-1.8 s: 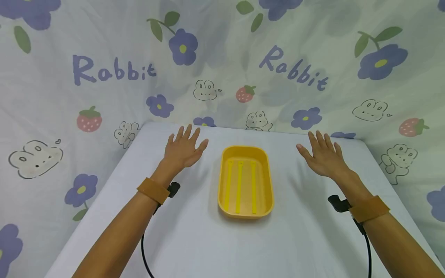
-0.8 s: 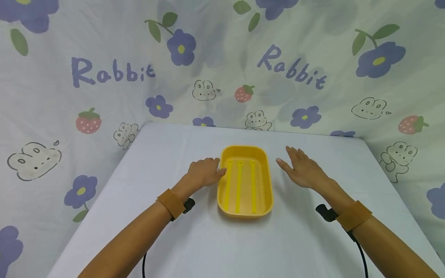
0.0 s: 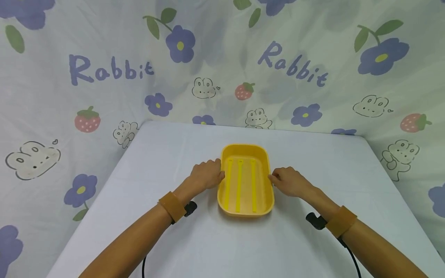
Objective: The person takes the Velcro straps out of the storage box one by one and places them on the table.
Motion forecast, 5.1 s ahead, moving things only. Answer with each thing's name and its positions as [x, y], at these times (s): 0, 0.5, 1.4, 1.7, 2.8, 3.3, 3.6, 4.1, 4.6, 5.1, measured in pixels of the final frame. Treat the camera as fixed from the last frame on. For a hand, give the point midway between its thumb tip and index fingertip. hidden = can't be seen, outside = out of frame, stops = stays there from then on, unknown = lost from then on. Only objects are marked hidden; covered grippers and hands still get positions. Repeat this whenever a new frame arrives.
yellow Velcro strap: [254, 186] [254, 186] [254, 186] [254, 186] [249, 190] [251, 189] [253, 189] [254, 191] [251, 189] [258, 176]
right hand: [264, 181] [264, 186] [253, 185] [247, 197] [242, 200] [241, 201] [245, 201] [245, 200] [243, 195] [250, 182]

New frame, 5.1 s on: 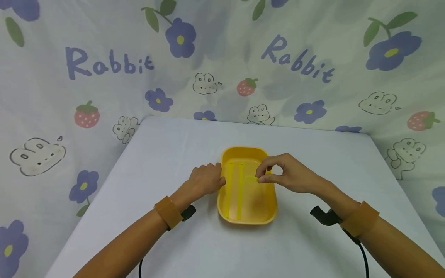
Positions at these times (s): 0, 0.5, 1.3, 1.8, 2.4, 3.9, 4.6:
yellow Velcro strap: [261, 178] [295, 172] [324, 188] [324, 192] [322, 192] [318, 189] [318, 189]
right hand: [252, 182] [285, 159] [315, 174] [315, 177] [313, 178] [298, 176] [262, 179]

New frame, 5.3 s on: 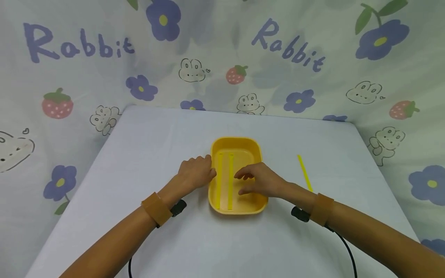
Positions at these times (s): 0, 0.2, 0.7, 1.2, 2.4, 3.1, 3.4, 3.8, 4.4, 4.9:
yellow Velcro strap: [231, 181] [231, 181] [231, 181] [231, 183] [234, 188] [240, 176] [247, 168] [258, 164] [283, 158] [323, 166]
right hand: [230, 186] [225, 189] [223, 190] [223, 191] [225, 195] [231, 176] [237, 164] [249, 148] [279, 142] [316, 151]

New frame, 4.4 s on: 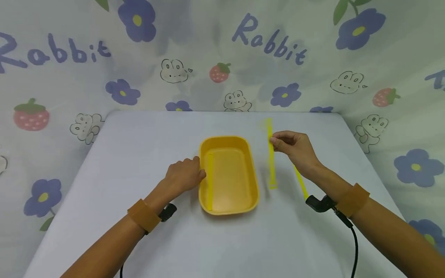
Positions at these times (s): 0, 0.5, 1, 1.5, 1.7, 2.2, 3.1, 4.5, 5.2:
yellow Velcro strap: [271, 154] [312, 159] [325, 172] [320, 173] [320, 173] [317, 173] [319, 174] [312, 173] [312, 173]
right hand: [264, 139] [302, 145] [315, 158] [311, 160] [311, 160] [309, 160] [309, 161] [259, 158] [226, 172]

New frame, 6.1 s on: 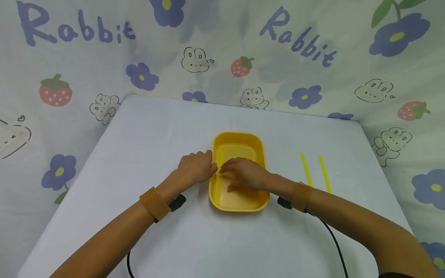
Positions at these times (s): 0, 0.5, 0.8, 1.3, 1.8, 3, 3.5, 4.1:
yellow Velcro strap: [220, 176] [220, 176] [225, 178] [230, 181] [231, 182] [232, 182] [236, 167] [255, 152]
right hand: [216, 182] [213, 184] [217, 185] [220, 186] [221, 187] [222, 184] [227, 170] [243, 143]

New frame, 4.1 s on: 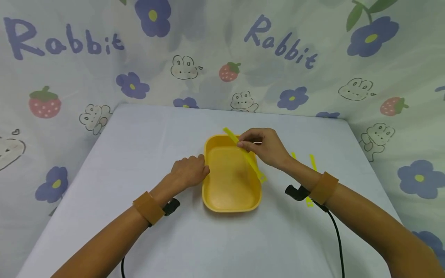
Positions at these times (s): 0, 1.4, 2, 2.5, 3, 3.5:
yellow Velcro strap: [245, 154] [282, 167] [288, 173] stops
right hand: [231, 145] [275, 158] [280, 164] [278, 167] stops

